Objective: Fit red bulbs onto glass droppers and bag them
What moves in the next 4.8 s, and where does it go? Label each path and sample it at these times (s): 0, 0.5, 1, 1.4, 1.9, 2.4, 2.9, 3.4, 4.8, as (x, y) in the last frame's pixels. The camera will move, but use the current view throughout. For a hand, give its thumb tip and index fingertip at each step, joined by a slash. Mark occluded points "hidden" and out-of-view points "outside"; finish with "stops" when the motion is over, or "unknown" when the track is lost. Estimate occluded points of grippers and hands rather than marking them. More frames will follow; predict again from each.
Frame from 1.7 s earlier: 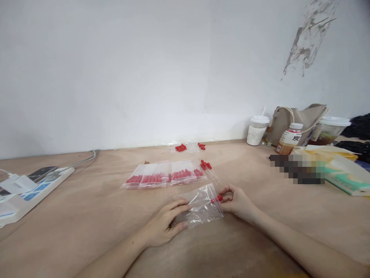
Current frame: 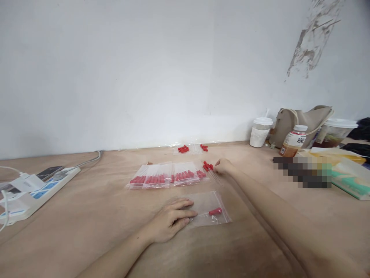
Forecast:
glass dropper with red bulb: (215, 172) (227, 168) (234, 189) (217, 201) (207, 210) stops
glass dropper with red bulb: hidden (212, 173) (212, 173) (212, 173) (212, 173) (212, 173) (212, 173) (215, 174) (219, 197)
left hand: (188, 220)/(198, 215) (189, 221)/(198, 215) (188, 219)/(198, 214) (189, 221)/(197, 203) (189, 221)/(197, 203) (189, 221)/(198, 210) (189, 221)/(198, 210) unknown
right hand: (213, 171)/(215, 169) (223, 165)/(224, 168) (233, 184)/(240, 177) (225, 197)/(226, 196) (220, 215)/(213, 207) (224, 205)/(223, 204) (208, 173)/(214, 172) (211, 173)/(216, 172) (227, 191)/(226, 190)

